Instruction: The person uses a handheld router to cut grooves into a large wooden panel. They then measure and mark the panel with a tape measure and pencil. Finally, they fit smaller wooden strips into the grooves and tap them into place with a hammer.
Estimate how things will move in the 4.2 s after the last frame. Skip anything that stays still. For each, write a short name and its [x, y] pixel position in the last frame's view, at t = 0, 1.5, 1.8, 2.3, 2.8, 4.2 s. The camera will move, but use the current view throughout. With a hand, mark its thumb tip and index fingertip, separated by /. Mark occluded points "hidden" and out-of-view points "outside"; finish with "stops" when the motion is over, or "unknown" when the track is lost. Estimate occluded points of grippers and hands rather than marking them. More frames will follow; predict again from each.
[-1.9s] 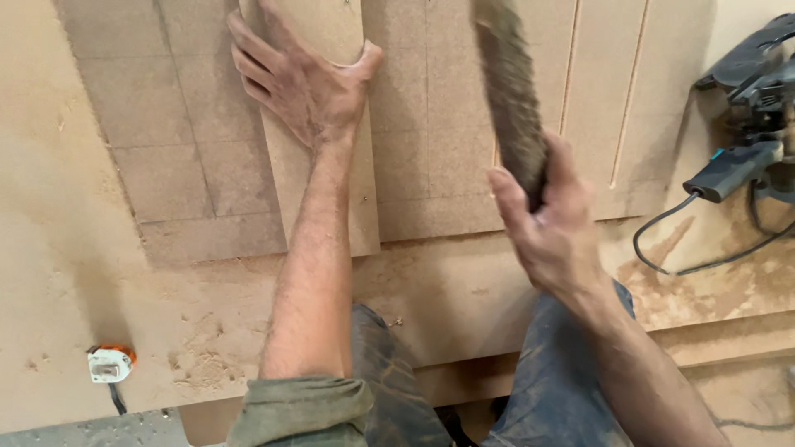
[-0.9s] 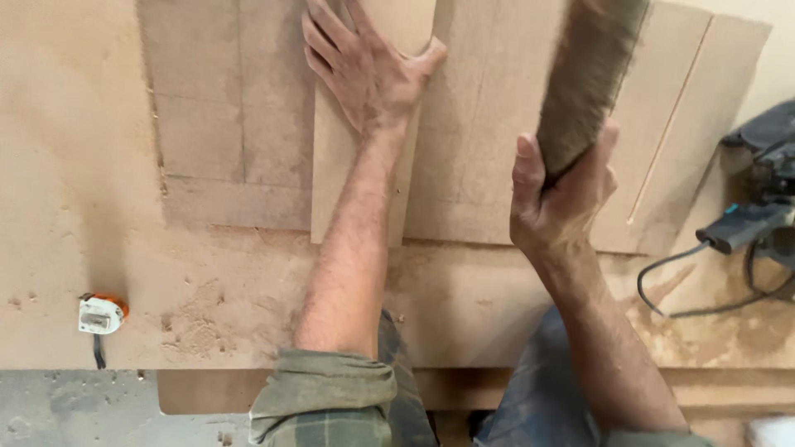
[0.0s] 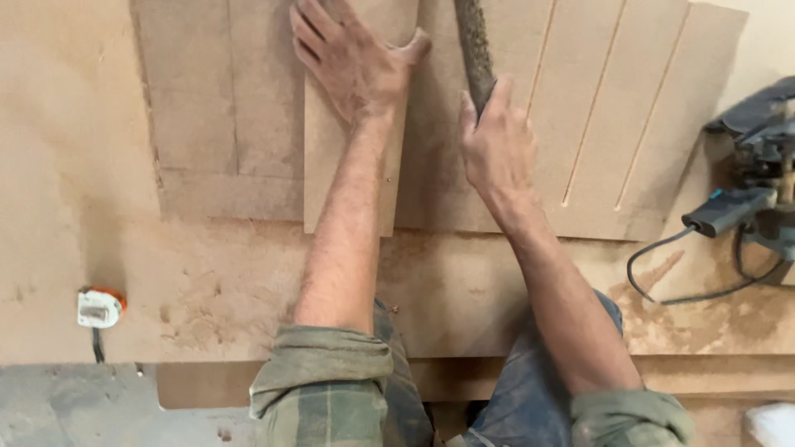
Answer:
ball-peen hammer with rough wooden handle: [476, 56] [486, 242] [486, 240] [502, 245] [447, 221] [676, 340]
left hand: [417, 30]/outside [396, 188]/[312, 149] [398, 183]/[315, 147] [403, 181]/[320, 146] [409, 178]/[331, 144] [384, 180]/[300, 132]
right hand: [463, 109]/[491, 98] [474, 278]/[490, 277] [474, 280]/[487, 283] [479, 288]/[501, 272] [466, 253]/[483, 233] [682, 290]/[673, 285]

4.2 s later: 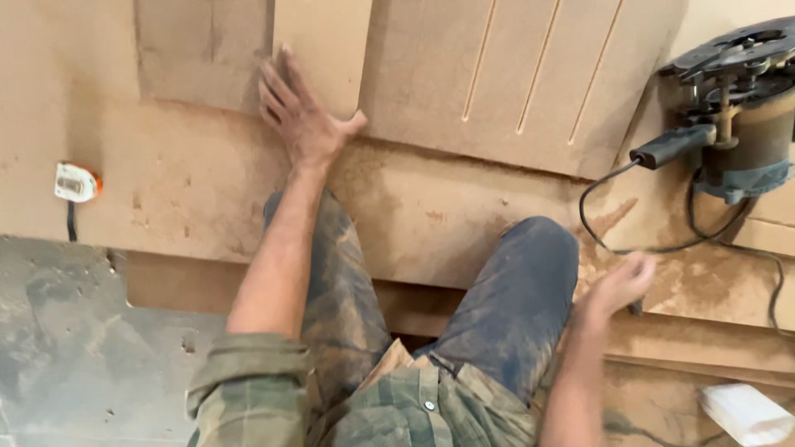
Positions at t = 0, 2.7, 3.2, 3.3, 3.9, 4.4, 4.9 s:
ball-peen hammer with rough wooden handle: [635, 304] hidden hidden hidden [540, 190] stops
blue and black handheld router: [735, 112] hidden hidden [583, 109] [466, 129] [467, 132] [464, 137]

